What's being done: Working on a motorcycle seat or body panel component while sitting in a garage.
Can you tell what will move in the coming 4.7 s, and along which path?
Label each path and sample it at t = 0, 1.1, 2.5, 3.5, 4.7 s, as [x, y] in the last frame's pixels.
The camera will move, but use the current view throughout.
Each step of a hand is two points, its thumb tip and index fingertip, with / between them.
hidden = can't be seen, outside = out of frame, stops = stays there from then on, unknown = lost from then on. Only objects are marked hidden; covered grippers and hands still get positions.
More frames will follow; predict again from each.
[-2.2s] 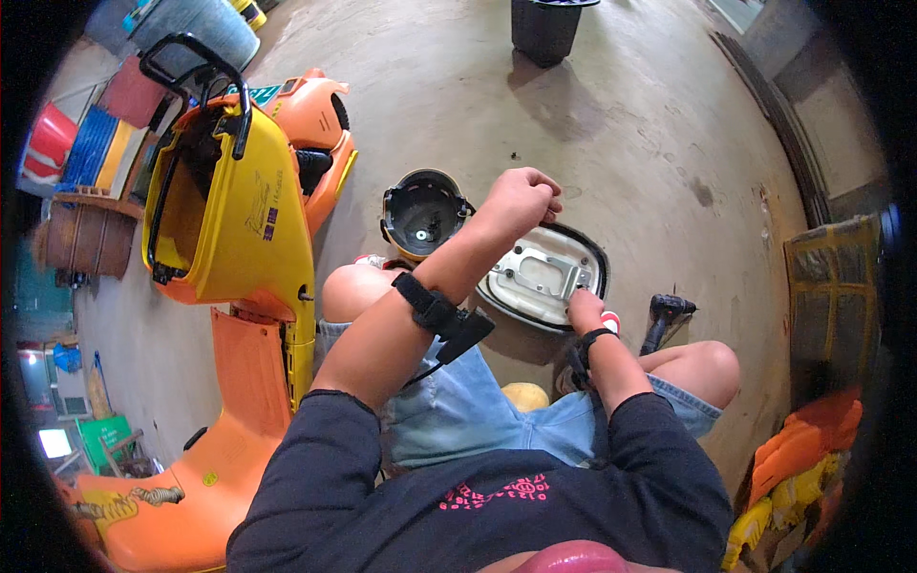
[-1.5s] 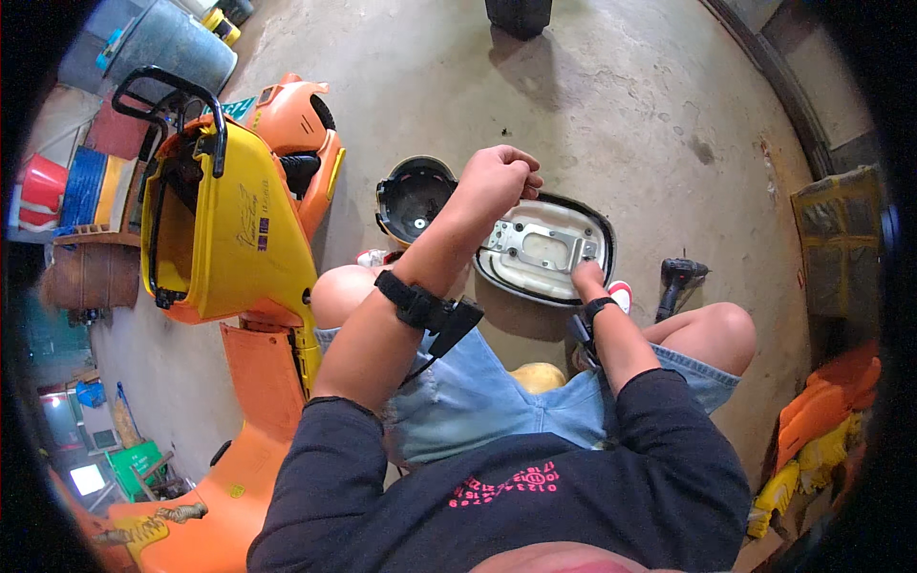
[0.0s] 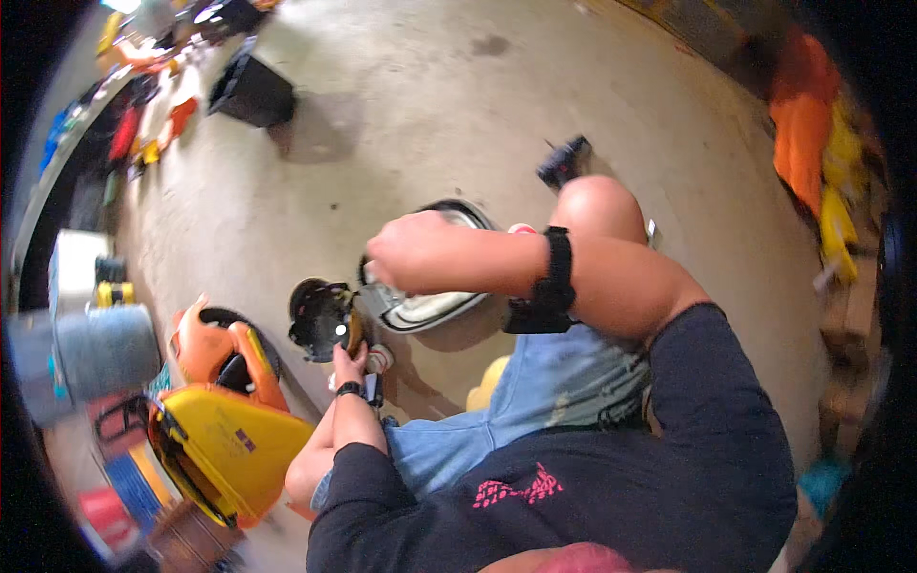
scooter seat with white underside and metal bracket: [430, 279] [430, 279] [442, 282] [455, 273] [445, 282]
yellow helmet with black lining: [325, 319] [292, 318] stops
left hand: [361, 346]/[350, 342] [312, 328]/[330, 323] [435, 324]/[434, 318] [430, 327]/[431, 329] [441, 312]/[437, 313]
right hand: [388, 271]/[406, 265] [425, 192]/[437, 193] [470, 279]/[470, 257] [622, 312]/[634, 303] [665, 287]/[677, 298]

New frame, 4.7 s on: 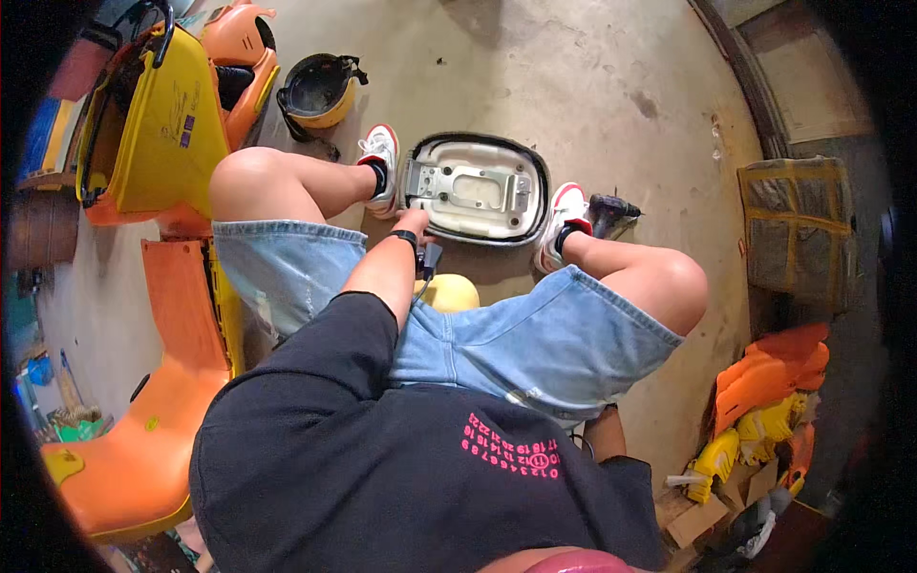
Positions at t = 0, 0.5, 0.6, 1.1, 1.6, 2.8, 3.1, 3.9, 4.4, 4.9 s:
metal T-handle socket wrench: hidden [765, 261] [793, 193] [447, 119] [427, 140] [445, 130] [439, 131] [430, 140] [446, 136] [436, 137]
left hand: [425, 211]/[417, 210] [435, 167]/[428, 167] [452, 106]/[454, 103] [444, 160]/[443, 147] [439, 160]/[434, 157] [461, 163]/[465, 168] [421, 144]/[422, 136] [425, 141]/[426, 138] [458, 166]/[455, 154] [427, 153]/[423, 145]
right hand: [598, 359]/[595, 376] [789, 276]/[774, 281] [813, 209]/[803, 203] [431, 128]/[455, 143] [416, 150]/[440, 155] [427, 119]/[424, 163] [452, 115]/[474, 94] [443, 128]/[440, 113] [441, 136]/[476, 110] [451, 138]/[457, 139]

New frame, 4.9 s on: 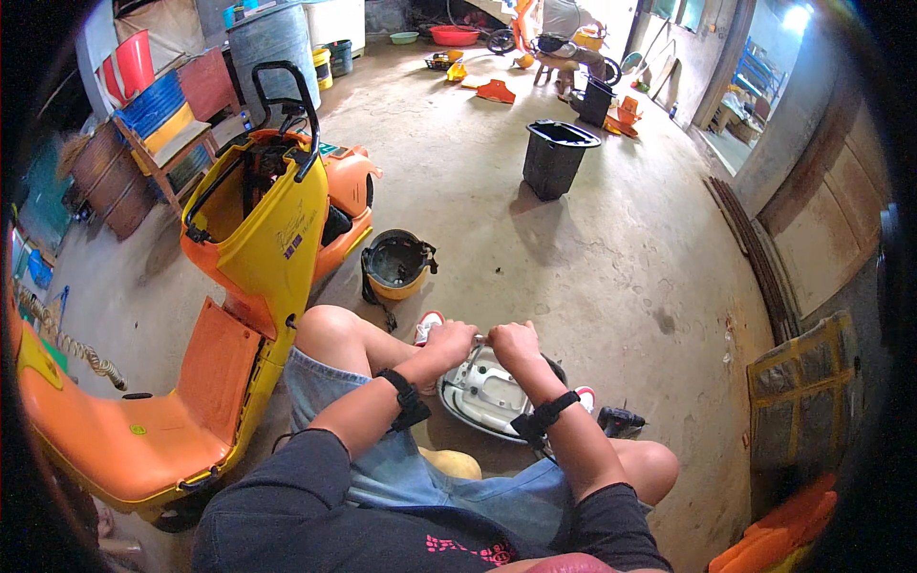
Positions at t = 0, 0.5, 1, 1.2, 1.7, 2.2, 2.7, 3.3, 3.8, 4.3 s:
left hand: [471, 349]/[469, 342] [484, 365]/[475, 340] [475, 330]/[474, 312] [486, 370]/[487, 346] [463, 357]/[463, 350] [460, 337]/[453, 316] [467, 357]/[465, 349] [468, 331]/[466, 314] [493, 368]/[490, 361] [483, 365]/[483, 353]
right hand: [493, 341]/[496, 344] [477, 336]/[500, 319] [486, 346]/[489, 324] [485, 341]/[503, 308] [492, 329]/[490, 308] [480, 343]/[497, 315] [490, 332]/[500, 307] [481, 344]/[484, 324] [479, 333]/[497, 318] [484, 344]/[463, 327]

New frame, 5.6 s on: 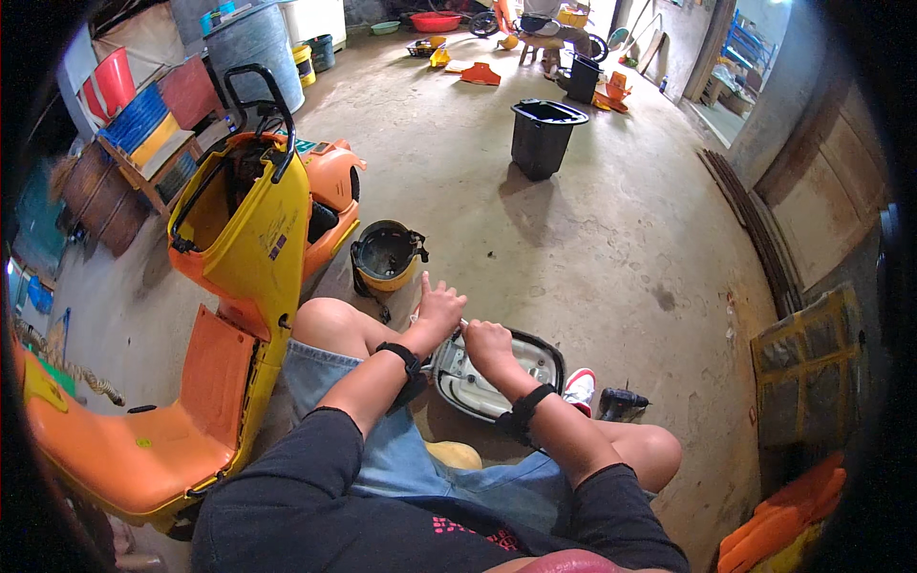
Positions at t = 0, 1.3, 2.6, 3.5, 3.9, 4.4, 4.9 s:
left hand: [454, 308]/[454, 305] [469, 313]/[470, 315] [483, 306]/[508, 286] [478, 354]/[472, 349] [469, 351]/[461, 351] [451, 338]/[448, 340] [442, 320]/[437, 325]
right hand: [461, 326]/[475, 337] [459, 325]/[458, 338] [472, 325]/[464, 332] [455, 323]/[462, 318] [454, 324]/[469, 325] [455, 311]/[466, 319] [453, 304]/[464, 314]

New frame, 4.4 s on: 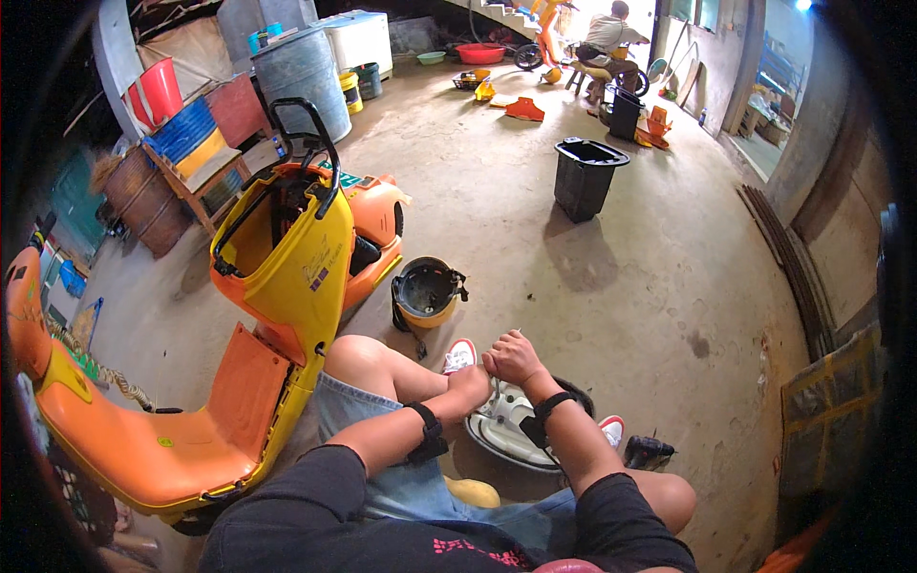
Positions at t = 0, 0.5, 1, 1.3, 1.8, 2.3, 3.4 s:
left hand: [484, 380]/[480, 381] [476, 362]/[471, 366] [483, 364]/[484, 361] [500, 380]/[488, 375] [502, 373]/[481, 375] [498, 375]/[478, 368] [499, 387]/[517, 364]
right hand: [489, 355]/[499, 363] [488, 348]/[498, 358] [502, 364]/[516, 358] [501, 376]/[515, 370] [505, 367]/[514, 368] [505, 369]/[510, 371] [494, 381]/[495, 385]

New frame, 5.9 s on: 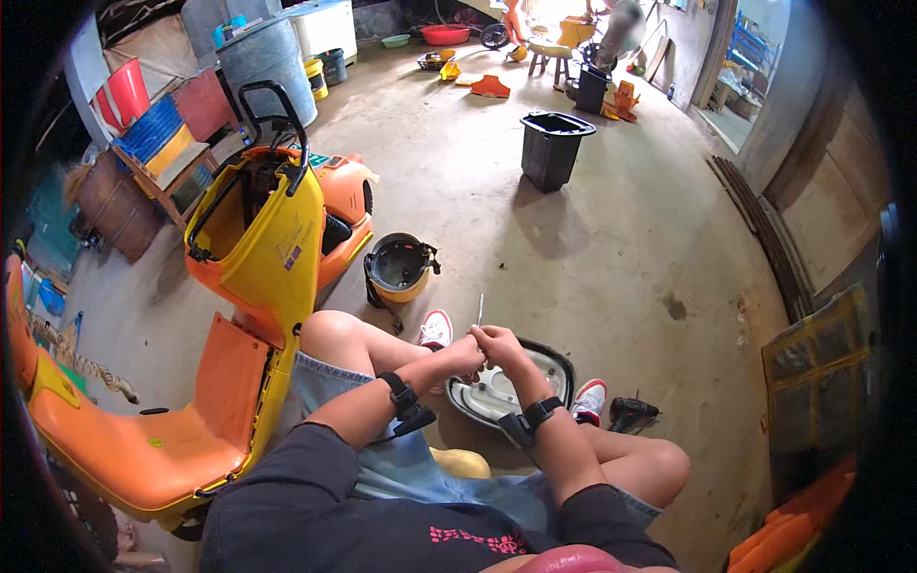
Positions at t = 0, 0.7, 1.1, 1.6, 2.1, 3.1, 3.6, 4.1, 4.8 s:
left hand: [485, 357]/[483, 362] [478, 346]/[469, 352] [465, 352]/[462, 349] [463, 349]/[461, 348] [462, 351]/[460, 349] [459, 325]/[456, 327] [459, 339]/[453, 339] [455, 336]/[453, 336] [453, 326]/[453, 328]
right hand: [474, 327]/[471, 335] [461, 324]/[478, 327] [461, 317]/[473, 323] [462, 314]/[475, 322] [463, 314]/[474, 322] [471, 330]/[488, 329] [474, 338]/[492, 338] [470, 337]/[490, 341] [468, 333]/[485, 343]

